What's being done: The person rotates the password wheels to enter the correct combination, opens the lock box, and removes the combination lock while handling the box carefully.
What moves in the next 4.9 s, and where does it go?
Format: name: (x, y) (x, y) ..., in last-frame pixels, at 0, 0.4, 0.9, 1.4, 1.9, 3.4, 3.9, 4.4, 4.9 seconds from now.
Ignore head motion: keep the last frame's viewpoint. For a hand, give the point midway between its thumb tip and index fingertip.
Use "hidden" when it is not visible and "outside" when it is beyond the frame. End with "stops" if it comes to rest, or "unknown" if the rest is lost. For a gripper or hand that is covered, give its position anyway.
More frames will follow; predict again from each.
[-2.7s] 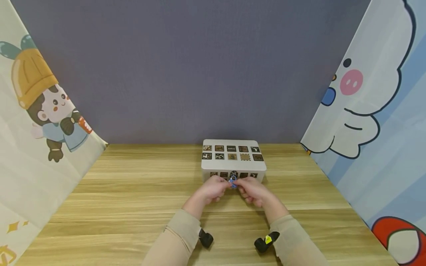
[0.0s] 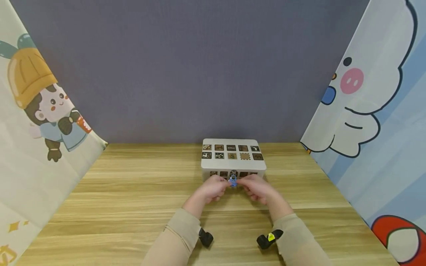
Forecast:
right hand: (239, 185) (238, 187) (238, 187) (238, 187) (238, 187) (246, 179) (247, 178) (241, 183) (238, 188)

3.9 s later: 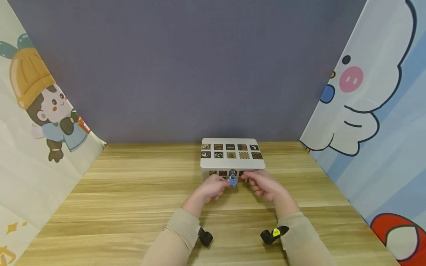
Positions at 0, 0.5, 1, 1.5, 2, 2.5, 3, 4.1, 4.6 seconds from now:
right hand: (245, 177) (240, 182) (237, 186) (237, 186) (237, 186) (237, 186) (237, 186) (237, 185) (240, 181)

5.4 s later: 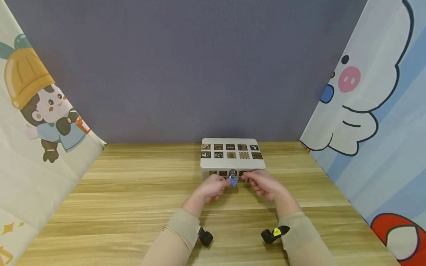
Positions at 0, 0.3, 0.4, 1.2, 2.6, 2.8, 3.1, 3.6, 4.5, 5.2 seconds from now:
right hand: (246, 178) (244, 178) (243, 180) (236, 185) (237, 186) (237, 186) (237, 186) (237, 186) (243, 180) (245, 177)

